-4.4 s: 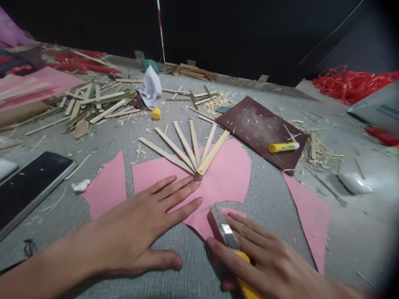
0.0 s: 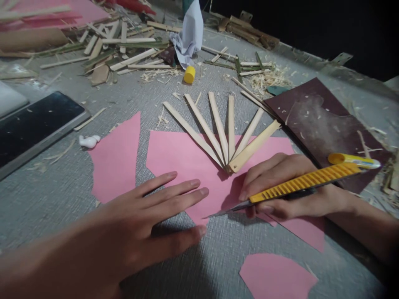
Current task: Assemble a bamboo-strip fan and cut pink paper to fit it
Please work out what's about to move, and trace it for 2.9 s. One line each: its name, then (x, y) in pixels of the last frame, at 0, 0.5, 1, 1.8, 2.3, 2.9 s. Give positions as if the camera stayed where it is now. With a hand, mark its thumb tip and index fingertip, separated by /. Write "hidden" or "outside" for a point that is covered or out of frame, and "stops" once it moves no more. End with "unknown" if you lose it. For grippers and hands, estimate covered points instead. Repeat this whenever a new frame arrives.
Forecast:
yellow utility knife: (293, 186) (291, 190) (296, 192) (298, 191) (300, 191) (308, 185)
right hand: (259, 220)/(246, 213) (255, 221)/(247, 218) (258, 224)/(245, 213) (260, 220)/(251, 216) (261, 220)/(254, 217) (265, 218)/(252, 210)

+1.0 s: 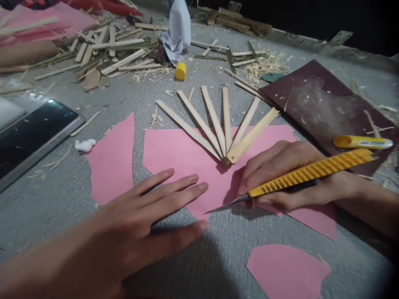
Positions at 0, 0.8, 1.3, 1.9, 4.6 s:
right hand: (260, 214)/(245, 204) (262, 210)/(252, 206) (263, 210)/(255, 207) (266, 207)/(252, 200) (262, 210)/(242, 196)

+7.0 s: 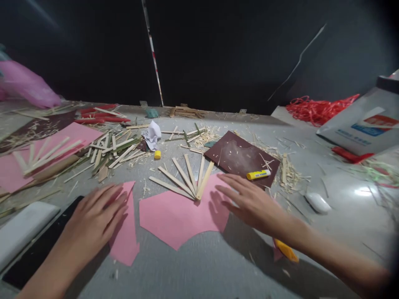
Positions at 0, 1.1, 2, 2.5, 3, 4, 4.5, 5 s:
bamboo-strip fan frame: (189, 179) (193, 200) (198, 223) (199, 229) (198, 233) (193, 234) (195, 234) (200, 234)
large pink paper sheet: (185, 213) (185, 209) (185, 212) (188, 211) (188, 206) (186, 206) (186, 206) (189, 203)
left hand: (122, 212)/(130, 197) (156, 229)/(155, 207) (149, 226)/(159, 215) (150, 225)/(161, 215) (155, 228)/(168, 213) (206, 284)/(225, 236) (204, 285)/(225, 236) outside/(218, 245)
right hand: (225, 199)/(217, 189) (224, 235)/(202, 220) (236, 280)/(207, 260) (224, 267)/(212, 250) (235, 249)/(219, 230) (234, 217)/(237, 188) (233, 217)/(234, 188) (233, 220)/(223, 196)

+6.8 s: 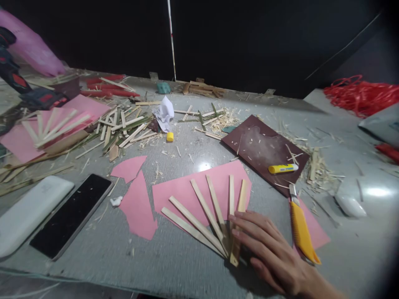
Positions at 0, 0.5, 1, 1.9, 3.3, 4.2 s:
bamboo-strip fan frame: (211, 218) (212, 220) (212, 220) (207, 210) (207, 214) (211, 217)
right hand: (253, 256)/(233, 235) (256, 256)/(237, 237) (259, 243)/(241, 227) (211, 243)/(199, 211) (221, 223)/(221, 189) (239, 221)/(227, 197)

